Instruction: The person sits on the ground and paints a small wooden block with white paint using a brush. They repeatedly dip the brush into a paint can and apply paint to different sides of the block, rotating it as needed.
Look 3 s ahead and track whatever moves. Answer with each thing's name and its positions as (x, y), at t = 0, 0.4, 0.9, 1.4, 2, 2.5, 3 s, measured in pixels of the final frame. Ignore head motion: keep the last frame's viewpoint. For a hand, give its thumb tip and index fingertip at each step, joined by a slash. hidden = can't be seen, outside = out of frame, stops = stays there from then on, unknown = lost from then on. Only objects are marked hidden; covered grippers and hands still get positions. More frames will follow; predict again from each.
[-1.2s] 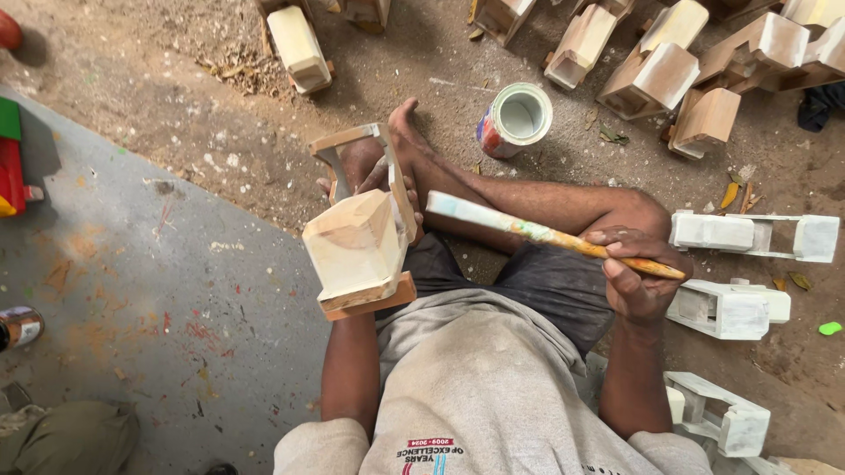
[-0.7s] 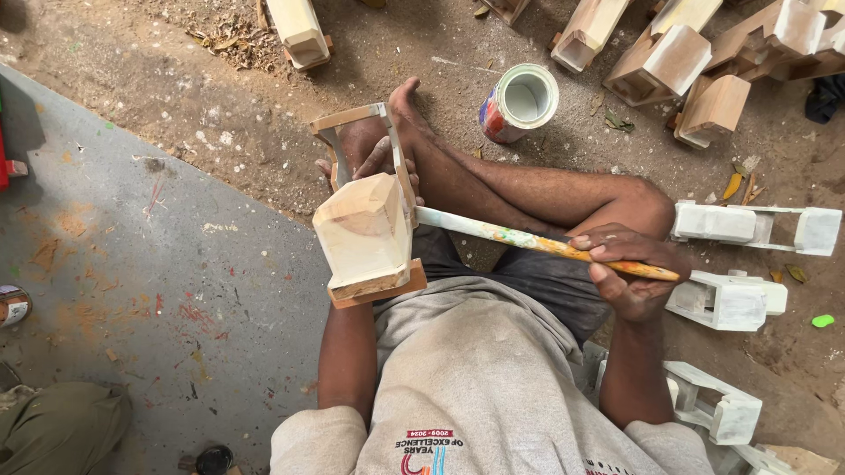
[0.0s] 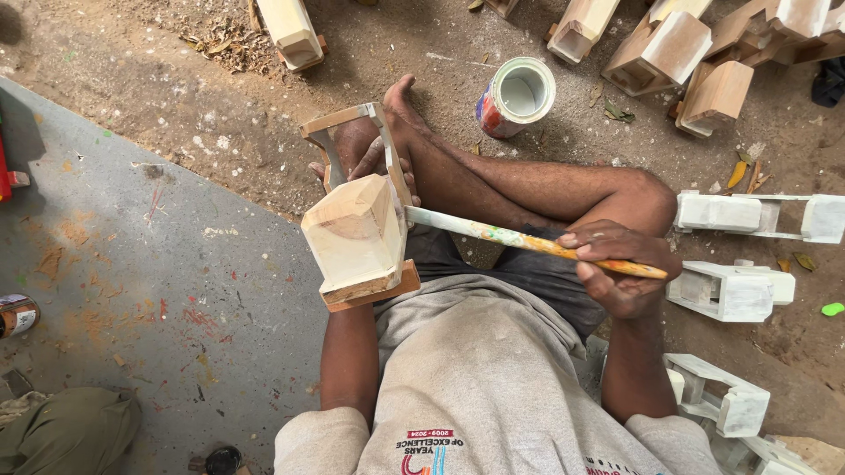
paintbrush with orange and white handle: (533, 243) (534, 243) (530, 237) (530, 237) (536, 258) (525, 228) (535, 229)
left hand: (305, 187)/(372, 154) (302, 196)/(366, 162) (305, 193)/(368, 160) (311, 185)/(374, 154) (311, 189)/(372, 159) (320, 173)/(380, 144) (315, 174)/(380, 143)
right hand: (583, 264)/(584, 253) (582, 261)/(583, 250) (579, 259)/(579, 245) (577, 255)/(578, 244) (585, 280)/(584, 275) (574, 248)/(574, 235) (579, 245)/(581, 234)

